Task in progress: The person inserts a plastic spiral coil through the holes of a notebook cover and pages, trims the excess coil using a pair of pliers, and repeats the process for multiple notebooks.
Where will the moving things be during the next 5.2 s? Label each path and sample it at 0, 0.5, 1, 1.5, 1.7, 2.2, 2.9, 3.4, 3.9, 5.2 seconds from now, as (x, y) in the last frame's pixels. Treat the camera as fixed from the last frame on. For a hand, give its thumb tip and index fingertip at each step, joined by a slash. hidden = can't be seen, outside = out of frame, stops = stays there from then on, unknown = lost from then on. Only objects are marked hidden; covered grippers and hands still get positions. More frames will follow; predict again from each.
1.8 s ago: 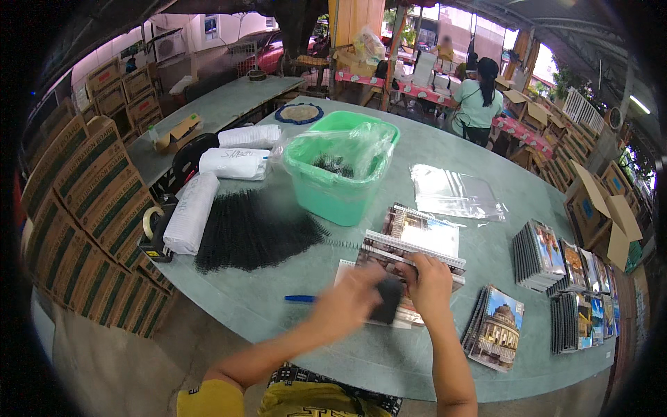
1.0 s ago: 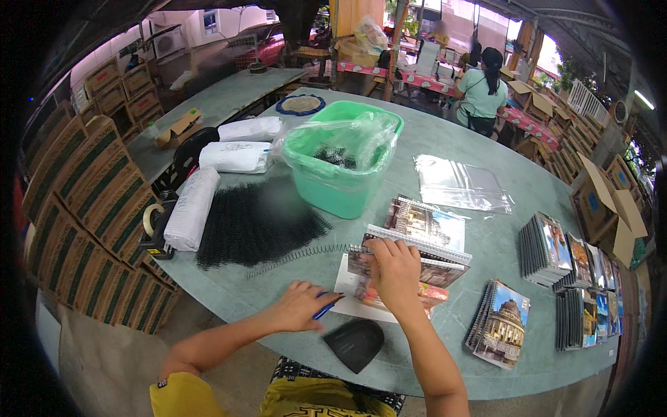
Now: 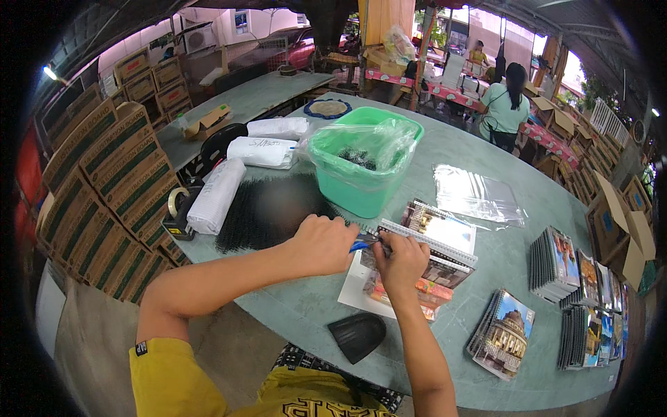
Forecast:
blue-handled pliers: (362, 244) (323, 275) (311, 271) (311, 271) (311, 271) (311, 271) (311, 271) (311, 271) (311, 271) (352, 248)
black rubber pad: (357, 336) (357, 336) (369, 279) (381, 267) (372, 238) (402, 263) (411, 303) (407, 333) (392, 337) (392, 337)
notebook with domed building cover: (432, 266) (429, 266) (411, 263) (410, 267) (406, 266) (422, 276) (403, 251) (406, 257) (396, 258) (428, 269)
black plastic spiral coil: (367, 231) (320, 242) (360, 229) (398, 254) (403, 258) (427, 270) (407, 243) (404, 245) (396, 251) (429, 263)
left hand: (342, 255)/(345, 235) (343, 303)/(335, 284) (368, 260)/(377, 243) (368, 251)/(377, 236) (371, 246)/(380, 229) (397, 264)/(408, 249) (422, 277)/(435, 266) (424, 314)/(434, 303) (448, 290)/(455, 281) (352, 258)/(348, 256)
right hand: (375, 246)/(383, 236) (375, 241)/(381, 235) (424, 268)/(425, 260) (418, 268)/(418, 261) (419, 271)/(419, 262) (444, 281)/(449, 274) (451, 272)/(449, 268) (454, 274)/(444, 268) (440, 283)/(438, 276) (370, 242)/(357, 229)

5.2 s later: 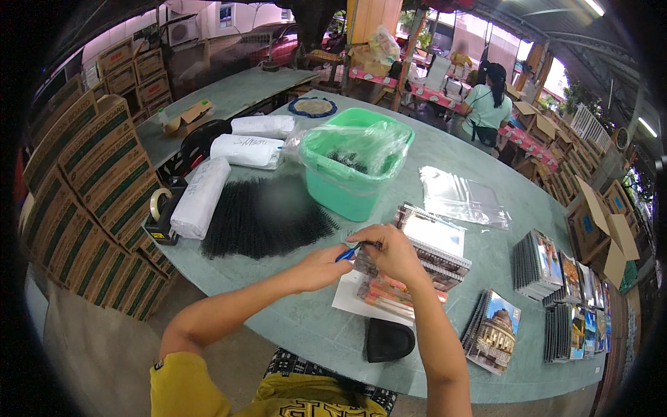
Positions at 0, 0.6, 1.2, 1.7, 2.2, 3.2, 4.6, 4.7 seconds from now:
blue-handled pliers: (348, 253) (339, 271) (339, 267) (332, 287) (341, 288) (327, 284) stops
notebook with domed building cover: (422, 272) (423, 277) (395, 257) (414, 262) (496, 338) (495, 329) stops
notebook with domed building cover: (436, 257) (436, 257) (436, 257) (436, 257) (436, 257) (410, 271) (441, 275) (442, 277)
black plastic spiral coil: (422, 267) (423, 270) (400, 242) (419, 251) (517, 344) (515, 339) stops
left hand: (349, 264)/(343, 261) (346, 265)/(351, 275) (337, 283)/(339, 273) (317, 296)/(318, 277) (316, 294)/(318, 274) (319, 258)/(318, 240) (218, 182)/(212, 176) (222, 178)/(215, 166)
right hand: (367, 248)/(354, 234) (365, 250)/(370, 238) (382, 164)/(394, 138) (426, 304)/(431, 282) (517, 357)/(516, 356) (467, 262)/(458, 269) (388, 254)/(394, 239) (389, 253)/(394, 239)

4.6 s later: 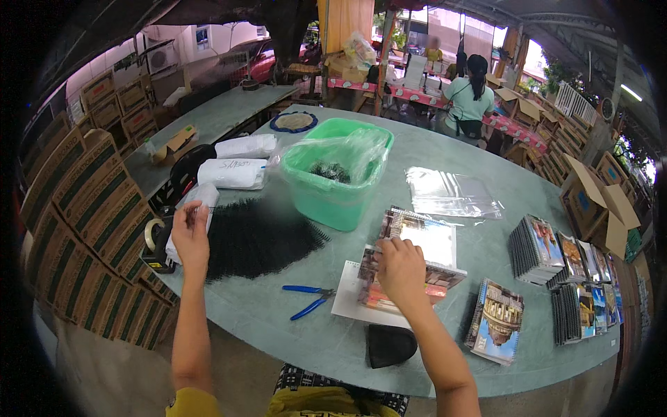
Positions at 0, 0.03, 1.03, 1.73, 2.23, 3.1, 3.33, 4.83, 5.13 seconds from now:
blue-handled pliers: (314, 298) (314, 298) (314, 298) (314, 298) (314, 298) (314, 298) (316, 303) (295, 296) (295, 296)
black rubber pad: (391, 345) (391, 345) (391, 345) (391, 345) (391, 345) (391, 345) (391, 345) (391, 345) (403, 305)
notebook with domed building cover: (427, 276) (429, 278) (429, 275) (427, 272) (428, 272) (426, 269) (423, 270) (427, 273) (403, 268)
black plastic spiral coil: (195, 217) (199, 214) (340, 271) (347, 253) (349, 246) (353, 244) (342, 244) (342, 249) (348, 244)
left hand: (204, 209)/(198, 204) (207, 205)/(199, 195) (358, 249)/(355, 266) (357, 258)/(353, 243) (356, 245)/(350, 246) (361, 257)/(356, 245) (319, 322)/(323, 293) (373, 326)/(366, 307) (392, 299)/(395, 276)
right hand: (377, 260)/(381, 245) (377, 259)/(381, 245) (371, 259)/(374, 251) (373, 262)/(368, 252) (369, 254)/(376, 244) (373, 255)/(381, 247) (372, 254)/(377, 247) (382, 252)/(382, 239) (427, 265)/(432, 257)

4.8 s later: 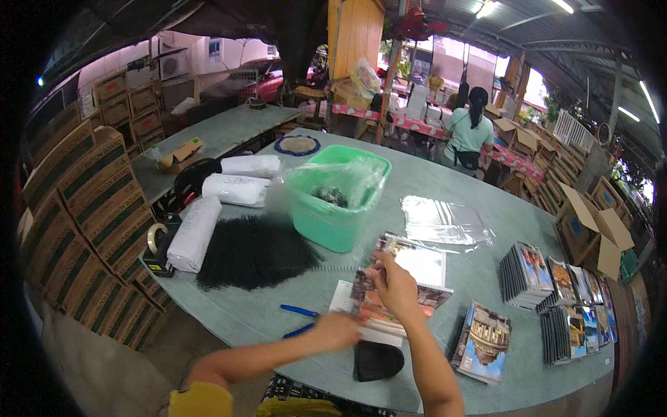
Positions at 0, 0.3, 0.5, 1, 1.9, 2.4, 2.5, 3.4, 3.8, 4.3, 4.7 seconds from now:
blue-handled pliers: (303, 318) (303, 318) (303, 318) (303, 318) (303, 318) (303, 318) (303, 318) (303, 318) (303, 318) (303, 318) (323, 293)
black rubber pad: (377, 361) (390, 322) (364, 298) (361, 305) (390, 305) (399, 321) (414, 298) (372, 365) stops
notebook with domed building cover: (415, 294) (393, 288) (395, 289) (387, 291) (406, 294) (386, 282) (388, 289) (377, 285) (378, 287) (389, 290) (390, 289)
black plastic spiral coil: (336, 268) (342, 263) (341, 260) (338, 265) (397, 278) (383, 272) (370, 270) (372, 274) (374, 275) (385, 278) (364, 262)
left hand: (362, 343)/(356, 325) (381, 317)/(385, 295) (354, 299)/(371, 279) (358, 294)/(369, 284) (386, 294)/(396, 282) (399, 309)/(412, 298) (400, 286)/(407, 273) (433, 306)/(441, 292) (433, 311)/(432, 305) (343, 332)/(355, 316) (319, 311)/(320, 299)
right hand: (373, 273)/(374, 260) (416, 286)/(421, 279) (412, 287)/(416, 286) (410, 291)/(410, 287) (432, 300)/(436, 292) (432, 295)/(427, 295) (439, 294)/(426, 292) (425, 302)/(422, 295) (424, 308)/(422, 305) (432, 302)/(437, 293) (366, 270)/(363, 252)

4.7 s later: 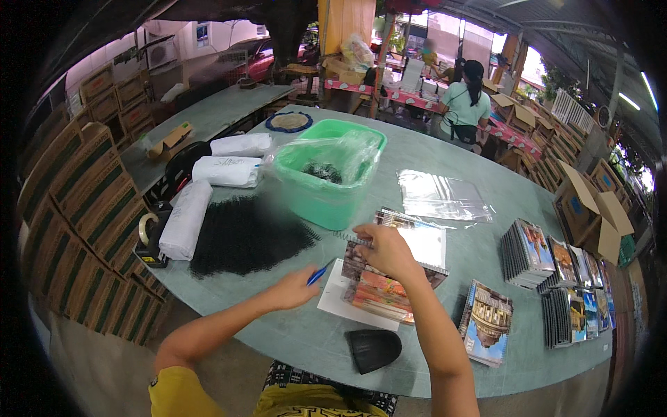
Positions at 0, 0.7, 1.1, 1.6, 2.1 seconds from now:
blue-handled pliers: (318, 274) (331, 255) (333, 260) (303, 291) (293, 293)
notebook with domed building cover: (388, 269) (387, 274) (388, 277) (384, 259) (539, 294)
black plastic spiral coil: (360, 241) (405, 266) (410, 270) (384, 242) hidden
left hand: (316, 293)/(316, 281) (327, 267)/(319, 262) (334, 270)/(334, 270) (302, 301)/(302, 282) (297, 302)/(293, 282)
right hand: (362, 249)/(358, 230) (349, 253)/(340, 240) (349, 254)/(354, 243) (375, 232)/(381, 202) (513, 290)/(523, 277)

